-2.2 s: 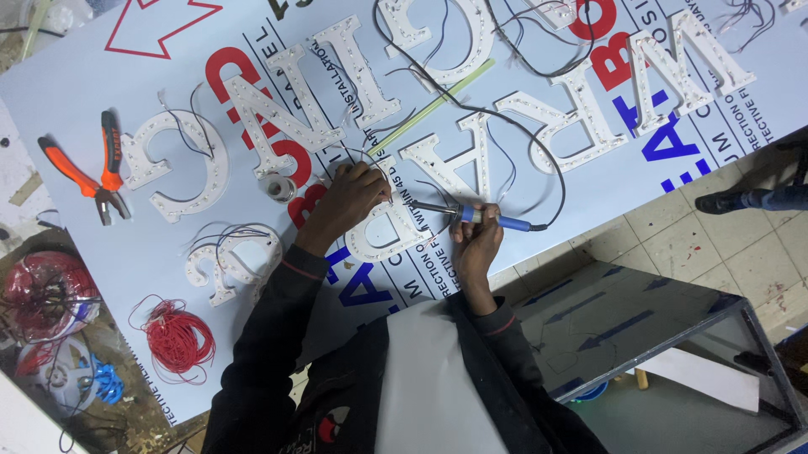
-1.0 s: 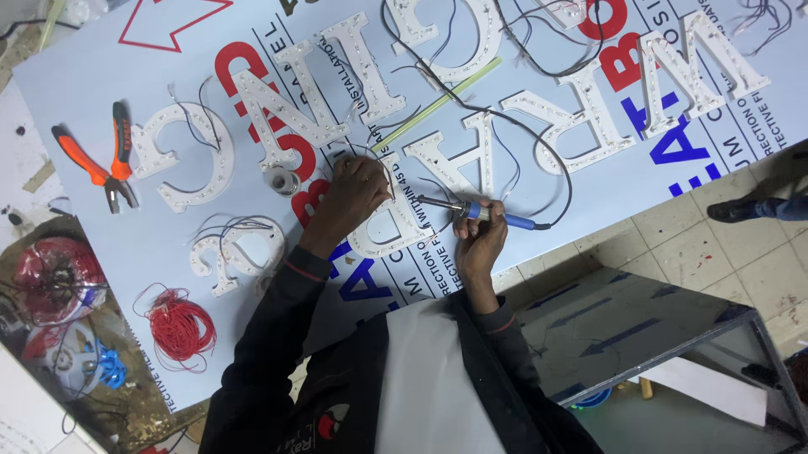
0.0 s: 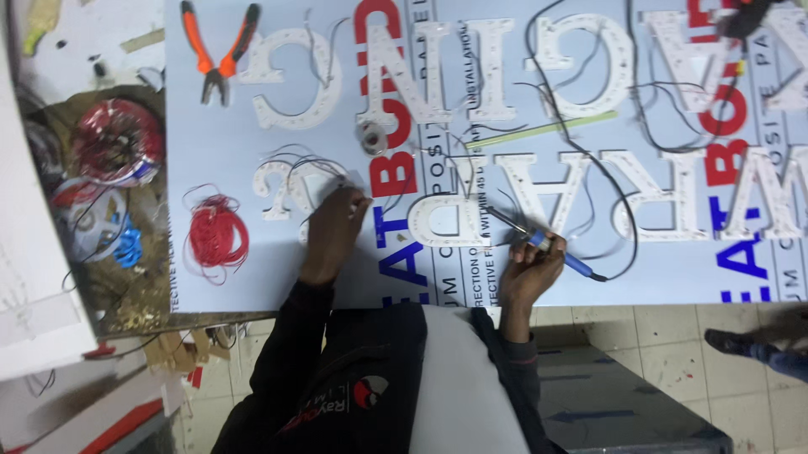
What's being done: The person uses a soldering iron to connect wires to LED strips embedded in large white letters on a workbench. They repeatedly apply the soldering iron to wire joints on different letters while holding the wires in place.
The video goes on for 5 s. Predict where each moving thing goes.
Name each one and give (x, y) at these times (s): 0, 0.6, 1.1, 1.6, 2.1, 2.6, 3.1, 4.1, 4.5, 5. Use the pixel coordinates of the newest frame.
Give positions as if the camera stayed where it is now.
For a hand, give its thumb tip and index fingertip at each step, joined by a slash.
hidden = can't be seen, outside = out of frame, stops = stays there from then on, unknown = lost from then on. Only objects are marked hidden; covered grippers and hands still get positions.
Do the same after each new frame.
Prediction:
blue soldering iron: (540, 240) (543, 242) (533, 230) (519, 210) (568, 217) (507, 206) (514, 201) (481, 40) (459, 56) (465, 28)
short thin blue wire: hidden hidden hidden (481, 231) (519, 241) (477, 239) (482, 228) (416, 118) (425, 120) (419, 108)
left hand: (375, 199)/(366, 202) (394, 221)/(387, 218) (369, 190)/(372, 184) (473, 225)/(478, 221) (378, 170)/(385, 161) (472, 238)/(483, 236) (479, 225)/(481, 223) (399, 83)/(402, 91) (400, 74)/(402, 85) (407, 68)/(405, 75)
right hand: (560, 242)/(549, 234) (565, 245)/(551, 236) (552, 243)/(547, 229) (485, 242)/(530, 222) (539, 237)/(579, 229) (482, 230)/(512, 212) (489, 222)/(516, 209) (493, 32)/(486, 43) (470, 50)/(461, 68) (473, 33)/(478, 25)

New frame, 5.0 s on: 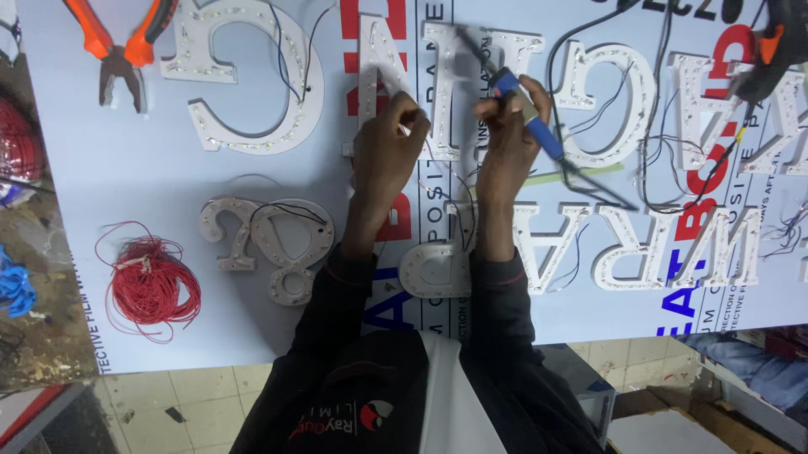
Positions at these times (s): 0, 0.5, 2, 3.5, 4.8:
blue soldering iron: (506, 86) (506, 106) (485, 107) (474, 107) (474, 107)
short thin blue wire: (433, 170) (465, 192) (419, 164) (419, 169) (422, 172)
left hand: (422, 116)/(418, 124) (461, 175)/(466, 182) (404, 110)/(397, 110) (400, 104)/(400, 109) (399, 104)/(399, 112)
right hand: (518, 101)/(522, 83) (478, 149)/(515, 136) (497, 92)/(492, 108) (489, 90)/(481, 112) (490, 89)/(483, 108)

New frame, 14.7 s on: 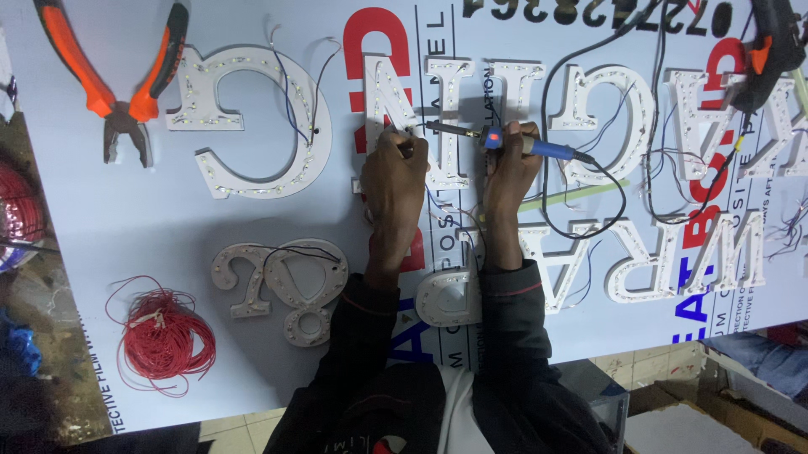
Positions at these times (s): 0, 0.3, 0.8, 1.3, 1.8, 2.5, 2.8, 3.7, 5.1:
blue soldering iron: (497, 139) (512, 144) (638, 279) (651, 337) (661, 341) (698, 328) (678, 326) (653, 304) (518, 92)
short thin black wire: hidden hidden hidden hidden (526, 232) (601, 356) (588, 357) (586, 317) (450, 203)
left hand: (413, 136)/(412, 143) (416, 138)/(414, 142) (427, 149)/(417, 143) (489, 203)/(486, 195) (519, 220)/(526, 213) (567, 349)/(584, 348) (559, 352)/(577, 350) (586, 318)/(587, 308) (414, 152)/(413, 151)
right hand: (518, 123)/(508, 135) (538, 133)/(525, 139) (670, 276)/(648, 281) (674, 338)/(651, 345) (674, 359)/(677, 342) (627, 350)/(676, 346) (611, 352)/(659, 343) (589, 314)/(626, 324) (521, 95)/(530, 86)

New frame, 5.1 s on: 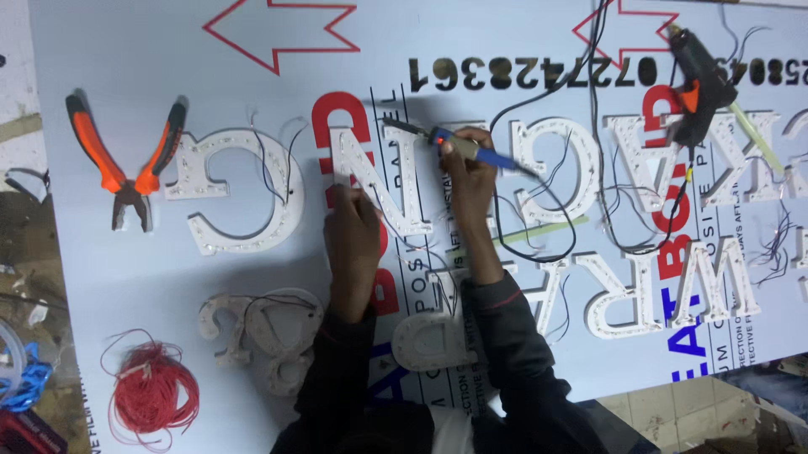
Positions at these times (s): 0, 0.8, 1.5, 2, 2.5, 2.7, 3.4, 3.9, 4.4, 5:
blue soldering iron: (446, 140) (443, 120) (420, 155) (424, 152) (421, 152) (423, 154) stops
left hand: (363, 196)/(365, 196) (376, 201)/(370, 197) (361, 200)/(358, 203) (384, 204)/(376, 205) stops
right hand: (447, 142)/(456, 134) (449, 112)/(452, 116) (416, 139)/(423, 141) (422, 138)/(431, 141) (420, 138)/(427, 140) (421, 137)/(429, 139) (426, 135)/(432, 138) stops

